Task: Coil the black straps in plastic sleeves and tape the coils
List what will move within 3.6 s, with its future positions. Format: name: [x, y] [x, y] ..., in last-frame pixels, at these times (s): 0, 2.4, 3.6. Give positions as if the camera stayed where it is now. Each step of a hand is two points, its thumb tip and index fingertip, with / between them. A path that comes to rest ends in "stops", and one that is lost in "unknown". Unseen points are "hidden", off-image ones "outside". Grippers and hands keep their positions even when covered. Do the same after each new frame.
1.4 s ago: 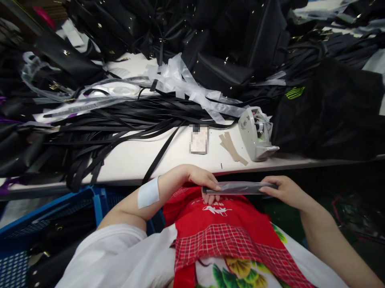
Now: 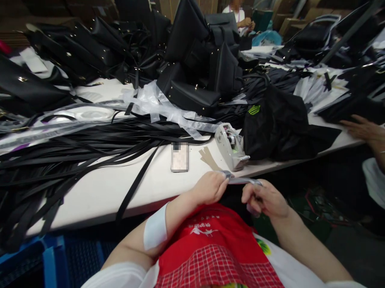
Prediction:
black strap in clear plastic sleeve: [238, 181] [235, 179] [226, 183]
left hand: [231, 181]/[231, 181] [238, 191]/[227, 186] [226, 183]/[215, 196]

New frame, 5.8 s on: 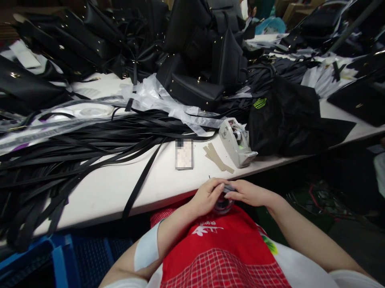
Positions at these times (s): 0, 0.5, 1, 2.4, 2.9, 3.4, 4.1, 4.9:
black strap in clear plastic sleeve: [224, 199] [211, 208] [208, 208] [213, 209] [212, 211] [211, 210] [210, 207] [208, 188]
small paper strip: hidden [212, 151] [217, 146] [221, 192] [218, 199] [215, 195] [213, 200] [209, 188]
left hand: [224, 185]/[230, 185] [211, 192]/[214, 195] [206, 190]/[213, 193] [218, 197]/[218, 200] [216, 206]/[214, 208] [214, 198]/[212, 202] [219, 208]/[217, 203] [210, 185]/[210, 180]
right hand: [223, 197]/[220, 195] [213, 163]/[215, 158] [218, 156]/[219, 158] [216, 196]/[222, 197] [212, 194]/[215, 198] [217, 193]/[216, 198] [216, 196]/[217, 200] [258, 145]/[253, 148]

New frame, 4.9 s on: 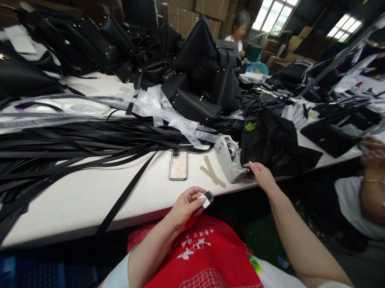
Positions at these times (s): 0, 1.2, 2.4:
black strap in clear plastic sleeve: [205, 201] [213, 194] [212, 191]
small paper strip: [205, 202] [214, 193] [213, 194]
left hand: [207, 198]/[205, 194] [218, 194]/[216, 186] [209, 192]/[212, 188]
right hand: [251, 163]/[246, 166] [218, 198]/[220, 203] [214, 200]/[213, 204]

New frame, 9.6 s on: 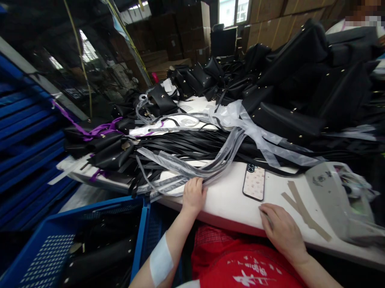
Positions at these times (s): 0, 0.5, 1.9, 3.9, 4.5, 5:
bunch of plastic-sleeved straps: [196, 174] [199, 173] [196, 170] [197, 164] stops
left hand: [205, 188]/[204, 182] [252, 183]/[244, 166] [204, 189]/[202, 183] outside outside [328, 286]/[302, 278]
right hand: [264, 215]/[261, 208] [256, 185]/[265, 172] [260, 189]/[264, 179] outside outside outside

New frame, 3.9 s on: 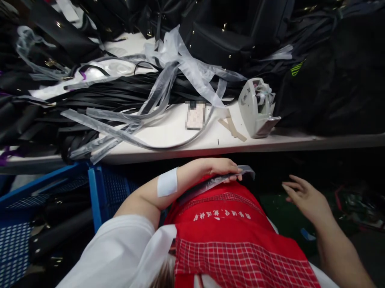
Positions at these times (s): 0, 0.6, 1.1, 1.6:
black strap in clear plastic sleeve: [223, 178] [244, 171] [253, 165] [233, 121]
left hand: [247, 173]/[242, 181] [227, 171]/[218, 174] [233, 165]/[222, 169] [211, 92]/[216, 93]
right hand: [284, 185]/[286, 176] [269, 167]/[270, 171] [280, 159]/[282, 164] [247, 165]/[241, 168]

